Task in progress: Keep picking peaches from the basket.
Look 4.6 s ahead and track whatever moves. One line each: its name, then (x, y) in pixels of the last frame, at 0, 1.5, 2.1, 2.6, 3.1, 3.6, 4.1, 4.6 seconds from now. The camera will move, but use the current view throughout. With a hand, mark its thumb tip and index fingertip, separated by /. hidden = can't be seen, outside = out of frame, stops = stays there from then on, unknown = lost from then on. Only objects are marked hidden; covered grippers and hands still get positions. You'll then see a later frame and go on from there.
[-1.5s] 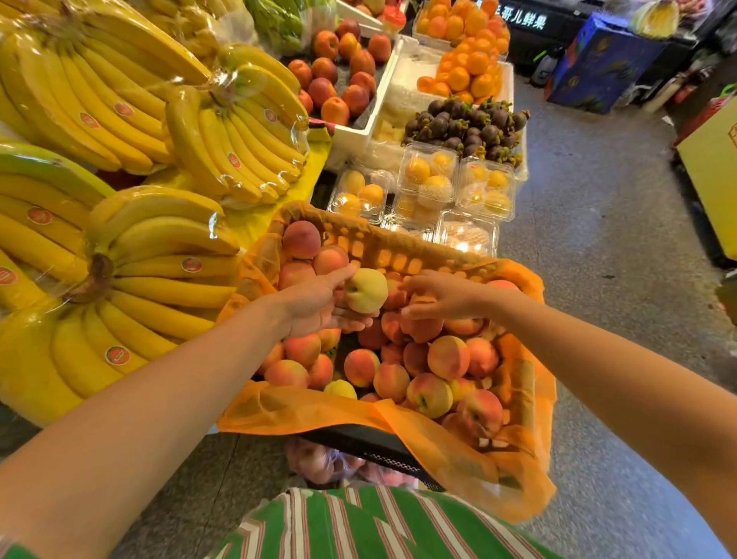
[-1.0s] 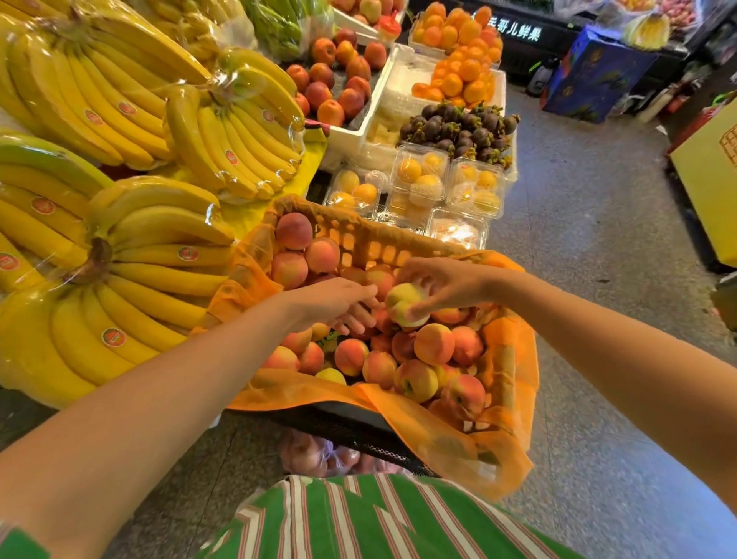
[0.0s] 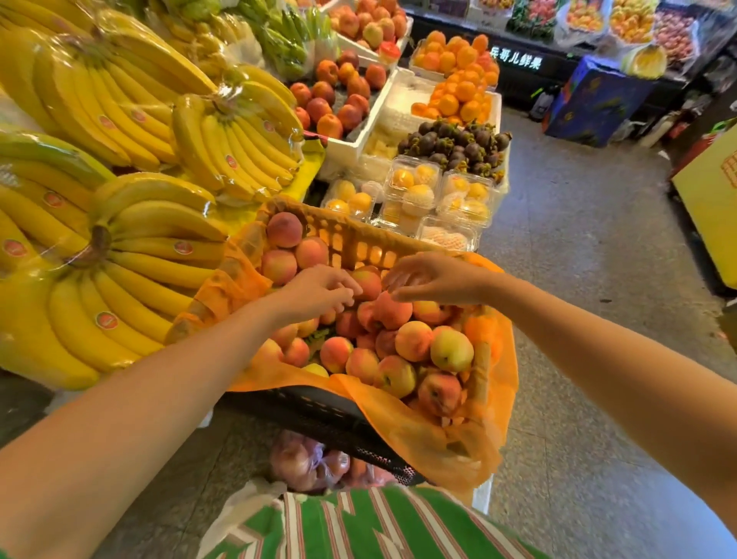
peach with a green leaf: (284, 229) (313, 201) (342, 235) (369, 249) (352, 303) (333, 362) stops
yellow-orange peach: (311, 252) (342, 230) (379, 258) (419, 268) (405, 304) (397, 328) (340, 310) (312, 301)
left hand: (353, 293)/(362, 297) (321, 206)/(322, 193) (353, 221)/(366, 231) (376, 247)/(379, 258) (356, 308)/(363, 308) (344, 363)/(335, 352) (309, 283)/(314, 286) (263, 268)/(285, 236)
right hand: (391, 294)/(383, 286) (358, 226)/(344, 243) (396, 247)/(385, 252) (434, 252)/(416, 261) (414, 297)/(410, 302) (405, 328)/(405, 321) (344, 324)/(337, 297) (308, 290)/(317, 267)

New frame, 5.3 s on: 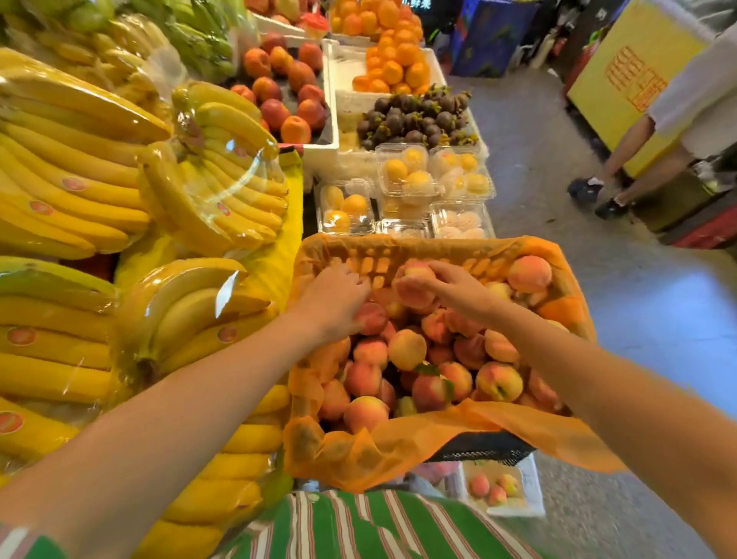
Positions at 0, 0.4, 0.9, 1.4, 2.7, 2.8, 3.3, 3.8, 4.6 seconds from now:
red creased peach: (415, 285) (456, 315) (473, 300) (477, 309) (440, 352) (442, 350) (461, 346) (467, 379) hidden
pink-red peach: (370, 318) (379, 320) (430, 302) (443, 301) (394, 312) (399, 313) (422, 331) (443, 348) (443, 348)
pink-orange peach: (363, 379) (363, 379) (363, 379) (363, 379) (363, 379) (363, 379) (363, 379) (363, 377) (325, 283)
left hand: (370, 314)/(365, 291) (375, 331)/(376, 305) (419, 309)/(429, 292) (440, 320)/(453, 282) (413, 306)/(403, 297) (417, 305)/(405, 298) (418, 340)/(412, 341) (376, 386)/(375, 348) (324, 262)/(332, 272)
right hand: (407, 277)/(405, 277) (466, 299)/(449, 299) (472, 304)/(463, 281) (474, 332)/(469, 290) (441, 361)/(424, 332) (435, 354)/(424, 321) (466, 354)/(450, 324) (462, 382)/(453, 359) (370, 406)/(357, 387)

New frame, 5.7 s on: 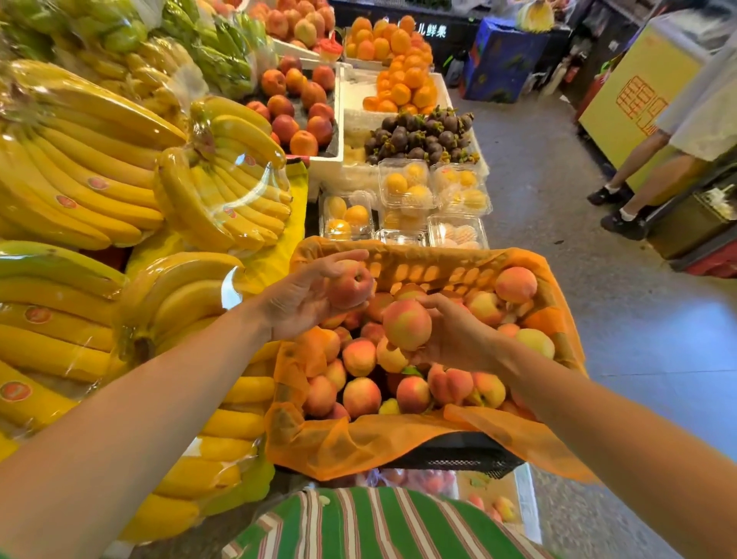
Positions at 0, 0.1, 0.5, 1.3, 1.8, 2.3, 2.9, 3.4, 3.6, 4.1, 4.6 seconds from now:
pink-orange peach: (349, 285) (355, 283) (400, 293) (452, 322) (489, 316) (525, 308) (515, 310) stops
large red-yellow peach: (407, 324) (414, 319) (464, 308) (508, 399) (509, 407) stops
left hand: (349, 269)/(370, 259) (353, 269)/(377, 267) (411, 296)/(412, 278) (462, 332)/(459, 309) (488, 314)/(479, 301) (450, 304)/(455, 264) (434, 292)/(439, 284) (319, 318)/(316, 302) (310, 338)/(315, 308) (310, 331)/(319, 309) (310, 330)/(318, 311)
right hand: (412, 299)/(389, 320) (421, 292)/(394, 315) (465, 296)/(446, 296) (508, 411)/(483, 379) (477, 330)/(479, 298) (514, 312)/(522, 287) (497, 314)/(501, 297) (370, 353)/(360, 325) (361, 373)/(352, 332) (356, 364)/(348, 329) (364, 371)/(348, 342)

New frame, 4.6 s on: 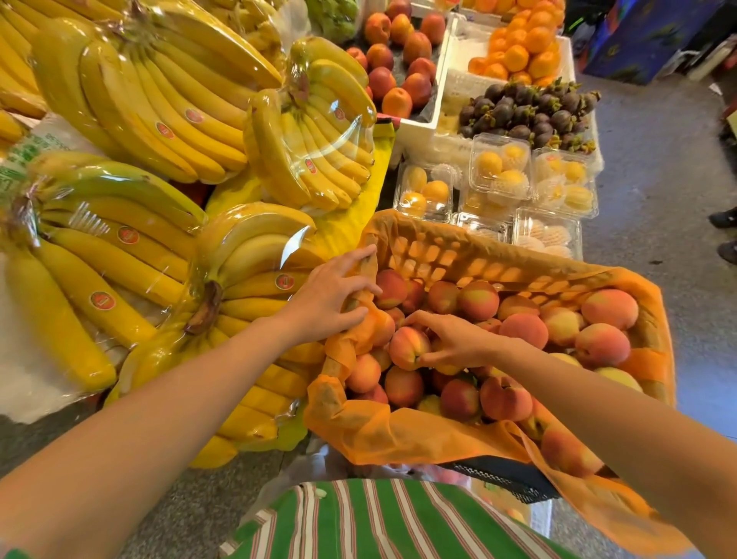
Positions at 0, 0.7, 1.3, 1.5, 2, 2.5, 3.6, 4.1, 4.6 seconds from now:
red-blushed peach: (409, 347) (409, 335) (439, 311) (439, 306) (345, 276) (358, 268) (452, 306) (452, 321) (454, 324)
red-yellow peach: hidden hidden hidden hidden (389, 324) (410, 312) (537, 335) (523, 340) (543, 297)
left hand: (369, 308)/(381, 290) (370, 309)/(380, 292) (453, 306)/(434, 292) (455, 309)/(446, 287) (362, 276)/(351, 258) (373, 282)/(368, 245) (469, 331)/(460, 286) (456, 333)/(444, 298) (454, 325)/(454, 304)
right hand: (413, 361)/(402, 327) (415, 342)/(404, 319) (443, 333)/(443, 284) (448, 333)/(448, 278) (382, 342)/(373, 302) (408, 334)/(407, 291) (533, 347)/(534, 308) (522, 357)/(521, 316) (539, 313)/(549, 274)

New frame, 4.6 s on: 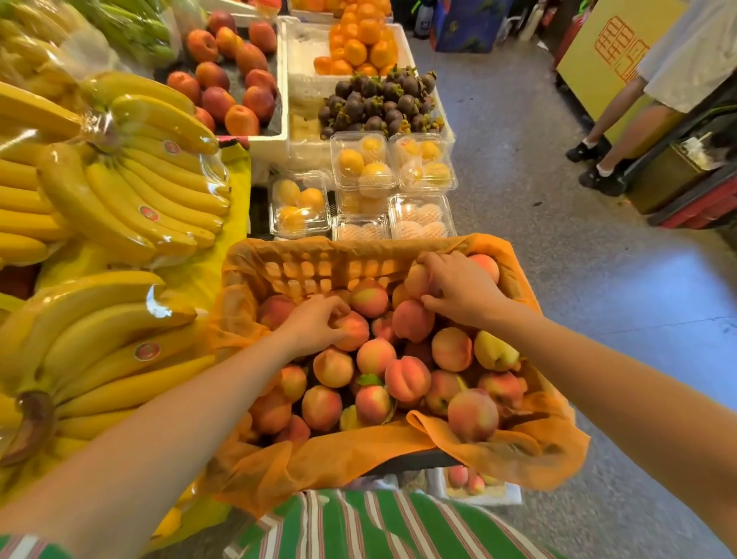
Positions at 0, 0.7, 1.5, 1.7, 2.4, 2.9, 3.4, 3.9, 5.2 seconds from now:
orange-pink peach: (269, 410) (269, 410) (269, 410) (272, 413) (299, 370) (275, 333) (244, 354) (243, 352) (295, 328)
dark red and yellow peach: (321, 407) (321, 407) (321, 407) (321, 407) (321, 407) (321, 407) (321, 407) (314, 405) (369, 336)
left hand: (350, 332)/(347, 310) (267, 318)/(269, 289) (248, 333)/(258, 316) (247, 335)/(258, 317) (250, 334)/(260, 319) (294, 358)/(284, 299) (264, 373)/(258, 322) (265, 371)/(258, 322) (299, 327)/(310, 296)
right hand: (420, 297)/(420, 257) (348, 320)/(340, 300) (324, 392)/(297, 358) (278, 413)/(283, 380) (303, 380)/(291, 344) (289, 319)/(287, 321) (334, 417)/(306, 383) (324, 423)/(305, 384) (382, 328)/(341, 322)

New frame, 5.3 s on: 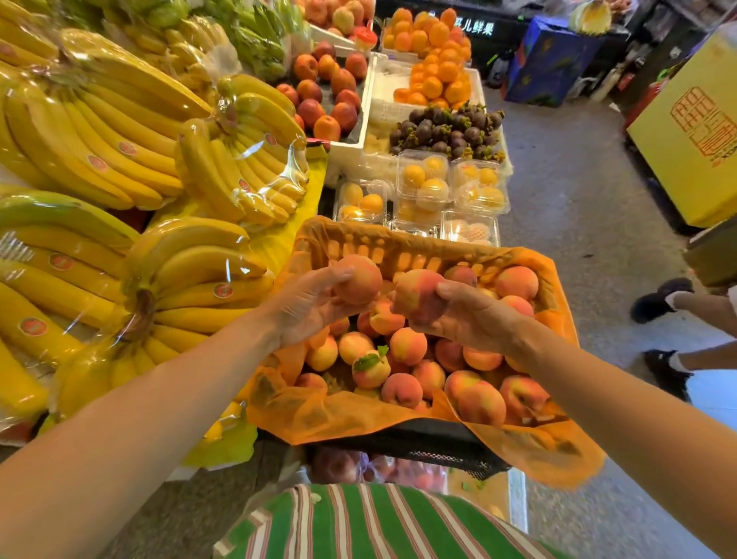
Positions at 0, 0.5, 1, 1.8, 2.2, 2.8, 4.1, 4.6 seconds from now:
orange-pink peach: (357, 279) (379, 345) (388, 344) (379, 334) stops
dark red and yellow peach: (419, 295) (438, 370) (428, 368) stops
pale yellow and pink peach: (329, 288) (329, 288) (329, 288) (329, 288) (329, 287) (340, 288) (301, 271) (300, 272)
left hand: (362, 276)/(367, 266) (392, 353)/(388, 326) (398, 347)/(389, 323) (315, 325)/(317, 312) (302, 315)/(297, 313) (313, 308)/(313, 296) (308, 274)/(310, 252) (307, 274)/(310, 251)
right hand: (431, 289)/(399, 288) (437, 384)/(424, 348) (417, 364)/(419, 342) (352, 304)/(351, 287) (327, 302)/(339, 273) (332, 287)/(337, 277) (336, 333)/(329, 309) (334, 331)/(323, 308)

